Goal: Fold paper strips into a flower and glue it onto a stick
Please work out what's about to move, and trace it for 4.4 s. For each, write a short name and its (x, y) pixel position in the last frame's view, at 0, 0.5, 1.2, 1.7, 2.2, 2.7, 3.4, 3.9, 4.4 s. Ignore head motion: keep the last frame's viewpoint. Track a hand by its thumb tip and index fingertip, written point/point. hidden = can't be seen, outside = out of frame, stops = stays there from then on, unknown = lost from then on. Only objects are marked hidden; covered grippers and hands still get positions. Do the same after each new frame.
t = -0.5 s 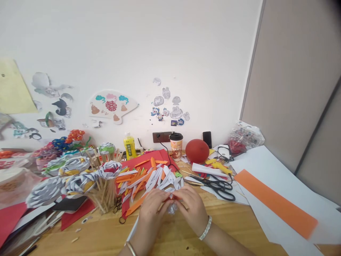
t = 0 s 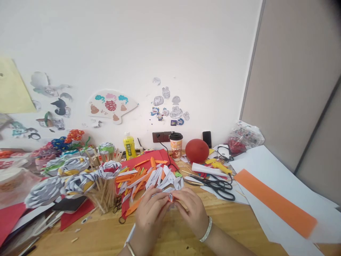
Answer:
orange and white woven paper flower: (172, 203) (175, 222) (178, 224) (177, 223) (179, 222) (179, 223) (179, 224) (178, 223) (175, 220)
right hand: (177, 202)/(170, 196) (173, 206)/(176, 205) (175, 211)/(180, 208) (176, 209)/(179, 208) (176, 210)/(174, 209) (175, 211)/(173, 208) (175, 211)/(173, 215) (176, 211)/(171, 217) (183, 211)/(168, 213)

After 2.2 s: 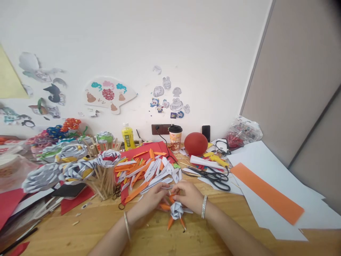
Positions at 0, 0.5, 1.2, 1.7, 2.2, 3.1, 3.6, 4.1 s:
orange and white woven paper flower: (176, 210) (176, 210) (176, 211) (175, 210) (173, 207) (171, 203) (171, 199) (175, 204)
left hand: (172, 195)/(173, 193) (174, 193)/(169, 197) (174, 193)/(170, 197) (172, 194)/(169, 196) (168, 191)/(167, 193) (166, 184)/(164, 189) (167, 184)/(166, 187) (168, 187)/(168, 186)
right hand: (174, 198)/(172, 198) (173, 199)/(171, 197) (173, 199)/(171, 203) (174, 199)/(168, 204) (180, 200)/(167, 201) (179, 202)/(166, 197) (176, 195)/(170, 189) (193, 179)/(188, 178)

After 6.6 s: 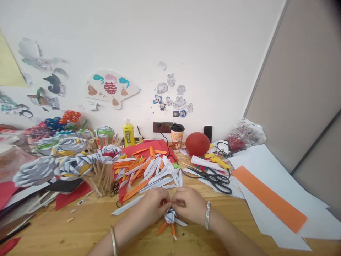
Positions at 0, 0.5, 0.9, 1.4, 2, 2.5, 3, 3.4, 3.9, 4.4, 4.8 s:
orange and white woven paper flower: (170, 215) (170, 212) (172, 210) stops
short thin wooden stick: (174, 196) hidden hidden hidden (180, 187) (178, 189) stops
left hand: (169, 204)/(170, 209) (170, 200)/(169, 208) (172, 202)/(173, 207) (170, 202)/(173, 206) (170, 197)/(169, 204) (168, 198)/(171, 201) (170, 196)/(171, 203) (170, 198)/(169, 205) stops
right hand: (174, 205)/(172, 208) (173, 202)/(172, 203) (173, 200)/(174, 202) (172, 201)/(173, 202) (182, 187)/(181, 187) (182, 189)/(180, 190) stops

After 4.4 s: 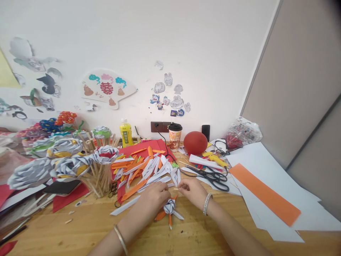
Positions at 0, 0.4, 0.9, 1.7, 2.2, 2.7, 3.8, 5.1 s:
orange and white woven paper flower: (169, 207) (169, 207) (169, 203) (174, 204) (173, 198) (171, 192) (173, 216) (175, 217)
left hand: (168, 196)/(167, 202) (167, 197)/(166, 202) (159, 190)/(155, 195) (172, 194)/(170, 197) (172, 189)/(172, 186) (169, 188)/(169, 188) (177, 203)/(171, 199) (175, 208)/(169, 200)
right hand: (180, 189)/(177, 190) (180, 189)/(178, 191) (182, 186)/(180, 187) (173, 192)/(172, 192) (175, 186)/(174, 185) (173, 186)/(174, 189) (171, 200)/(175, 197) (173, 205)/(174, 201)

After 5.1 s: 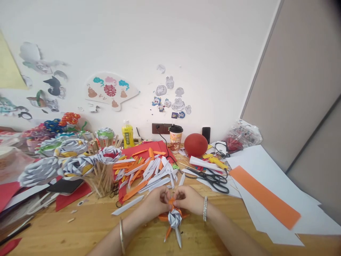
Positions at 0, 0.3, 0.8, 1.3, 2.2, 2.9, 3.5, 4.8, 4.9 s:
orange and white woven paper flower: (175, 218) (175, 217) (174, 218) (173, 211) (171, 205) (171, 212) (171, 212) (172, 203) (170, 203)
left hand: (175, 209)/(169, 200) (174, 209)/(171, 200) (173, 208)/(172, 201) (174, 192)/(174, 196) (172, 189)/(166, 193) (171, 194)/(167, 197) (171, 195)/(167, 197) (169, 191)/(170, 196) (170, 189)/(171, 195)
right hand: (173, 206)/(174, 202) (174, 206)/(175, 202) (173, 209)/(173, 204) (173, 200)/(175, 197) (173, 196)/(170, 193) (170, 199)/(169, 204) (171, 200)/(169, 202) (175, 194)/(171, 196) (176, 193)/(171, 196)

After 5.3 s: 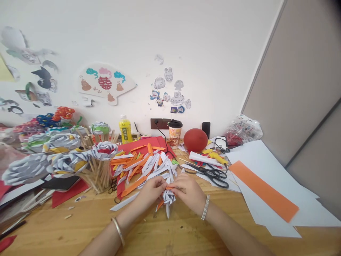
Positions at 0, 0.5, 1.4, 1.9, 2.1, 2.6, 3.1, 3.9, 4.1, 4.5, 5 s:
orange and white woven paper flower: (168, 196) (166, 196) (166, 199) (163, 201) (163, 201) (163, 201) (163, 206) (165, 200) stops
short thin wooden stick: hidden hidden (177, 190) (167, 185) (167, 187) (166, 191) hidden hidden hidden hidden hidden
left hand: (171, 184)/(165, 190) (167, 183)/(164, 190) (161, 184)/(162, 190) (165, 188)/(162, 195) (164, 190)/(161, 189) (162, 192)/(161, 190) (160, 195)/(163, 198) (161, 193)/(166, 196) (166, 192)/(165, 197) stops
right hand: (170, 188)/(166, 190) (169, 192)/(164, 194) (183, 190)/(183, 190) (174, 187)/(171, 188) (175, 186)/(171, 188) (172, 190)/(168, 193) (167, 197)/(164, 197) (168, 191)/(166, 192) (168, 191)/(165, 193) (166, 193)/(166, 195) (168, 192)/(168, 193)

